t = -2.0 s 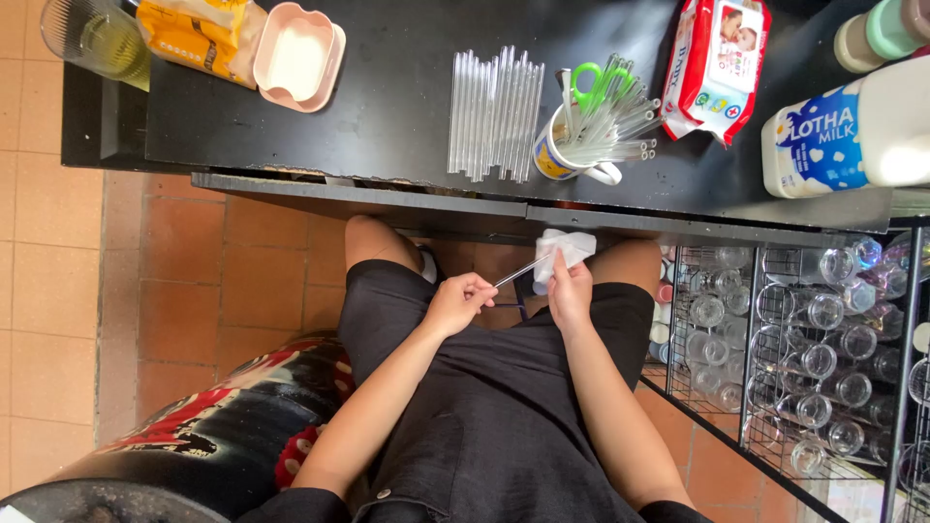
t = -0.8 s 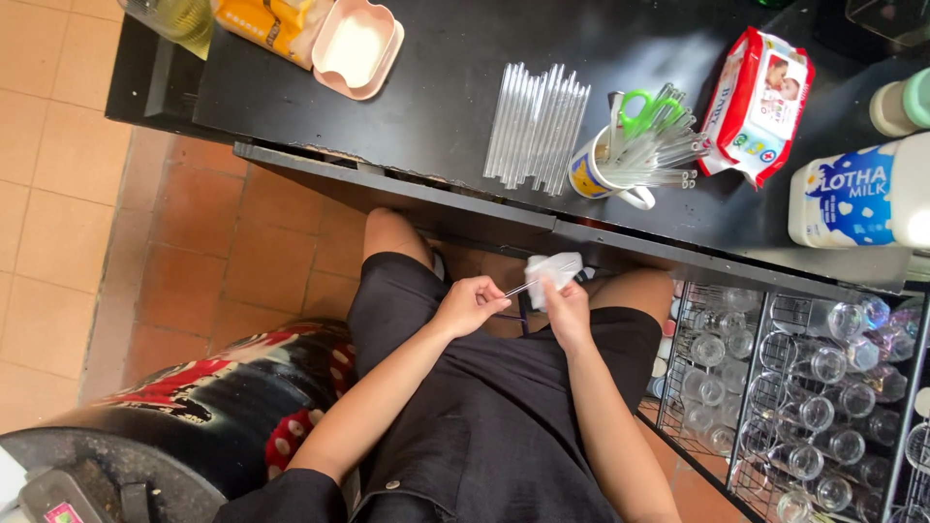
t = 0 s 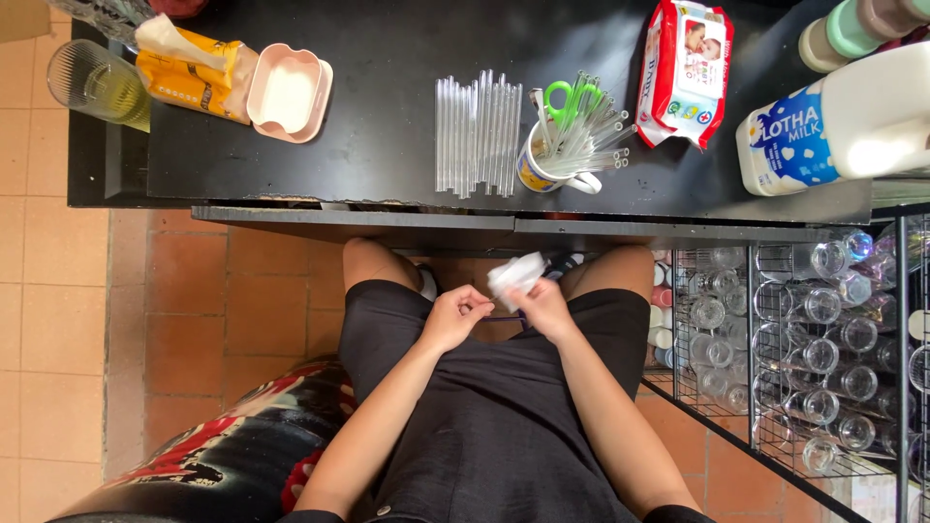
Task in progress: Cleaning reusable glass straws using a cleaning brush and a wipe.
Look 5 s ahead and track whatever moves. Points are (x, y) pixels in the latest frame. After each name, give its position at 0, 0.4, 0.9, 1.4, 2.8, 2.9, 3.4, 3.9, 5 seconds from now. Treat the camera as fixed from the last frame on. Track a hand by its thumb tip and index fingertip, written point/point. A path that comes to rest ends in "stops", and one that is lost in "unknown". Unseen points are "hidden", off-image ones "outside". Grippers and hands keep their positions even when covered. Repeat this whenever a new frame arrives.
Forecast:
white wet wipe: (516, 276) (558, 261) (511, 279) (553, 262) (545, 261) (518, 274) (562, 260) (538, 270) (537, 268)
clear glass straw: (511, 286) (516, 285) (513, 280) (515, 286) (513, 285) (515, 281) (506, 285) (412, 158) (430, 126)
left hand: (491, 307)/(487, 307) (488, 308)/(489, 309) (488, 307)/(486, 307) (489, 308)/(488, 309) (488, 308)/(486, 310) (489, 307)/(487, 308) (476, 309)/(474, 311) (395, 198)/(392, 195) (602, 186)/(607, 150)
right hand: (510, 290)/(506, 285) (555, 260)/(547, 258) (507, 289)/(501, 285) (552, 261)/(540, 261) (537, 266)/(530, 264) (511, 286)/(507, 280) (563, 258)/(553, 250) (538, 269)/(526, 263) (541, 266)/(526, 261)

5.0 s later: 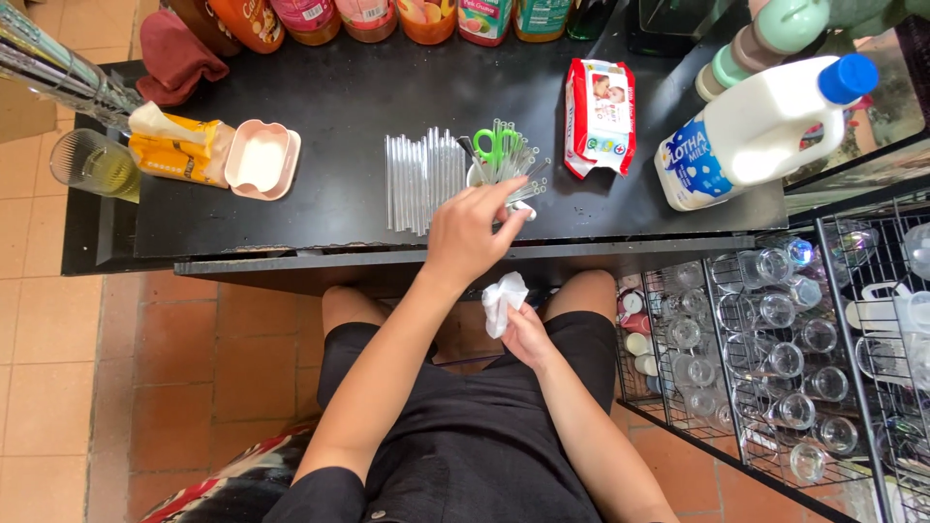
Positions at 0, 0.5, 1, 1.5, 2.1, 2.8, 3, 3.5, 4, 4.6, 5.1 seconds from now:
white wet wipe: (503, 301) (503, 300) (499, 312) (501, 311) (488, 318) (486, 319) (515, 304) (496, 314) (528, 305) (511, 306) (485, 320)
clear glass straw: hidden hidden (440, 278) (480, 316) (489, 310) (491, 306) (483, 315) (486, 319) (486, 319) (487, 320) (489, 308)
left hand: (526, 212)/(525, 183) (511, 187)/(507, 175) (384, 308)/(393, 305) (457, 330)/(458, 329) (459, 337)/(462, 335) (457, 334)/(469, 338) (457, 333)/(468, 338) (461, 338)/(464, 331) stops
right hand: (506, 299)/(492, 296) (508, 296)/(496, 291) (498, 314)/(487, 307) (493, 311)/(486, 299) (483, 320)/(477, 314) (478, 327)/(473, 319) (509, 300)/(502, 293) (487, 319)/(486, 312) (526, 298)/(521, 294) (497, 308)/(493, 303) (478, 325)/(475, 323)

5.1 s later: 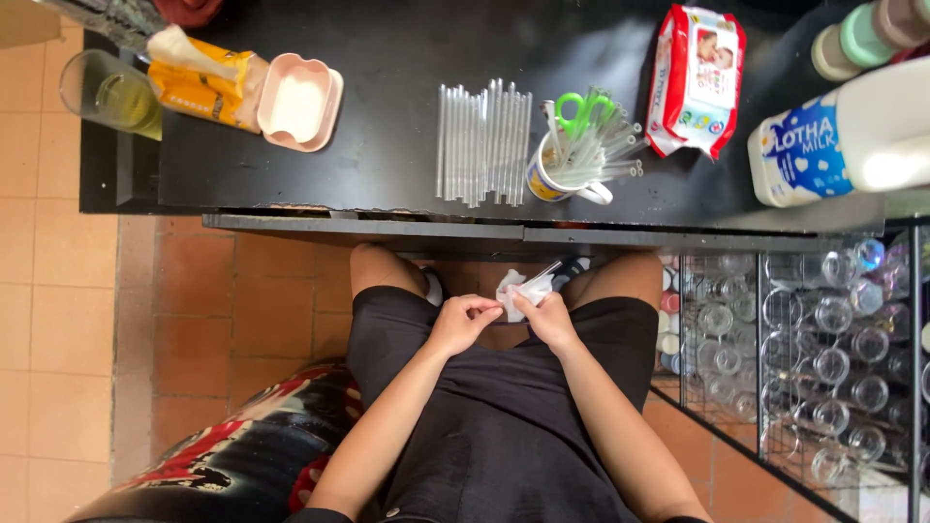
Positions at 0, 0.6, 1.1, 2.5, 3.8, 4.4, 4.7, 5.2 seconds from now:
white wet wipe: (522, 292) (535, 283) (572, 273) (570, 271) (565, 273) (531, 285) (571, 274) (537, 282)
right hand: (513, 297)/(509, 293) (535, 282)/(530, 276) (568, 265)/(560, 259) (559, 267)/(554, 257) (546, 274)/(543, 265) (516, 297)/(510, 284) (564, 266)/(560, 257) (525, 286)/(519, 277)

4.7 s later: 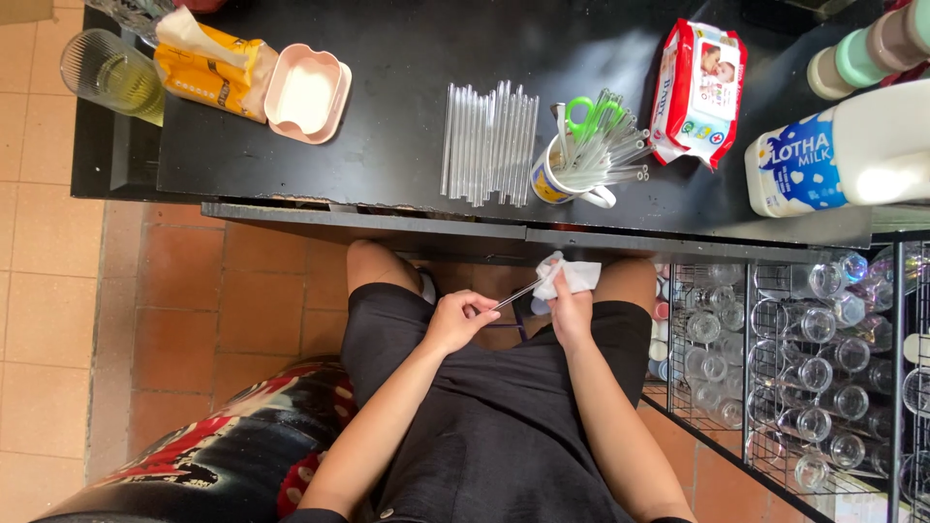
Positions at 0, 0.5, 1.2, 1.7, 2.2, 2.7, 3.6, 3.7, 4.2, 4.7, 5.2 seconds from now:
white wet wipe: (565, 276) (532, 283) (571, 276) (520, 292) (557, 279) (547, 282) (548, 282) (550, 283) (547, 283) (541, 289) (555, 282)
clear glass straw: (525, 291) (527, 281) (528, 288) (529, 279) (478, 274) (409, 142) (443, 138) stops
clear glass straw: hidden hidden hidden hidden hidden hidden hidden hidden (556, 257) (531, 297) (518, 289)
left hand: (495, 314)/(495, 304) (494, 308)/(496, 294) (491, 304)/(494, 301) (490, 306)/(494, 304) (435, 297)/(438, 288) (392, 193)/(389, 187) (633, 184)/(633, 171) (636, 182)/(642, 160) (526, 306)/(532, 290) (512, 333)/(517, 327) (492, 302)/(493, 289)
right hand: (559, 269)/(555, 259) (521, 287)/(515, 278) (567, 267)/(558, 260) (507, 298)/(498, 285) (556, 274)/(549, 259) (549, 276)/(538, 267) (549, 280)/(538, 269) (548, 282)/(537, 272) (553, 278)/(538, 268) (542, 288)/(529, 272) (550, 280)/(544, 266)

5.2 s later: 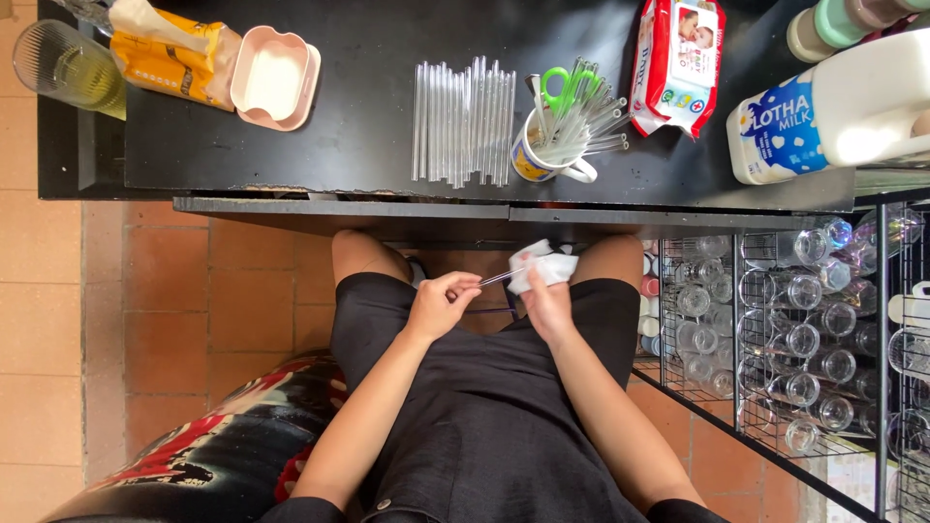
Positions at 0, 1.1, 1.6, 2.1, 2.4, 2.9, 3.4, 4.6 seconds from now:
white wet wipe: (542, 267) (530, 259) (525, 269) (526, 266) (524, 264) (543, 264) (515, 280) (554, 262)
clear glass straw: (504, 276) hidden (516, 266) (520, 263) (535, 254) (507, 278) (520, 276) (509, 278)
left hand: (478, 291)/(478, 278) (523, 322)/(530, 285) unknown
right hand: (537, 265)/(531, 252) (521, 265)/(515, 258) (516, 265)/(509, 255) (518, 263)/(510, 253) (513, 270)/(507, 266) (528, 267)/(523, 263) (504, 283)/(501, 276) (547, 256)/(543, 250)

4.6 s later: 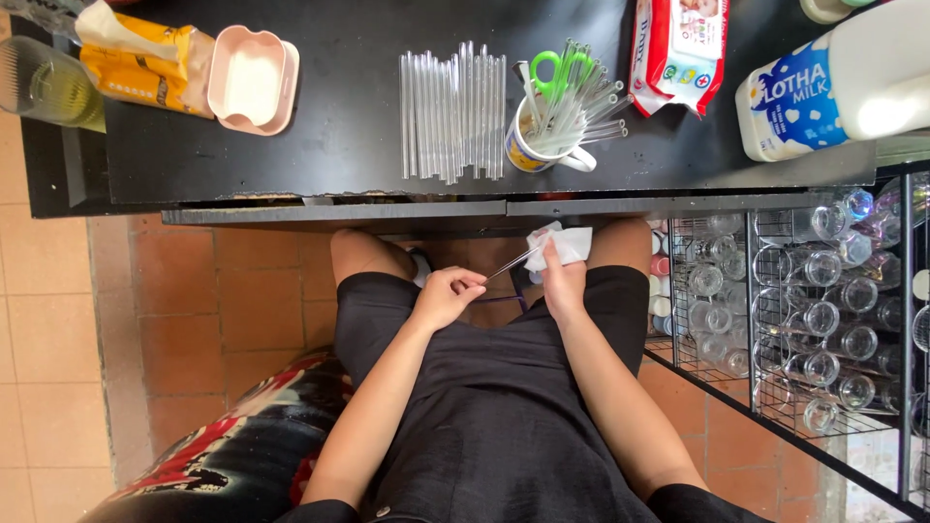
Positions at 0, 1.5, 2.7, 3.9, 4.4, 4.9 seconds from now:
white wet wipe: (558, 245) (560, 246) (508, 267) (566, 242) (509, 269) (559, 242)
right hand: (551, 240)/(547, 233) (552, 237)/(550, 233) (493, 275)/(490, 265) (556, 232)/(552, 231) (494, 277)/(489, 267) (559, 235)/(551, 227)

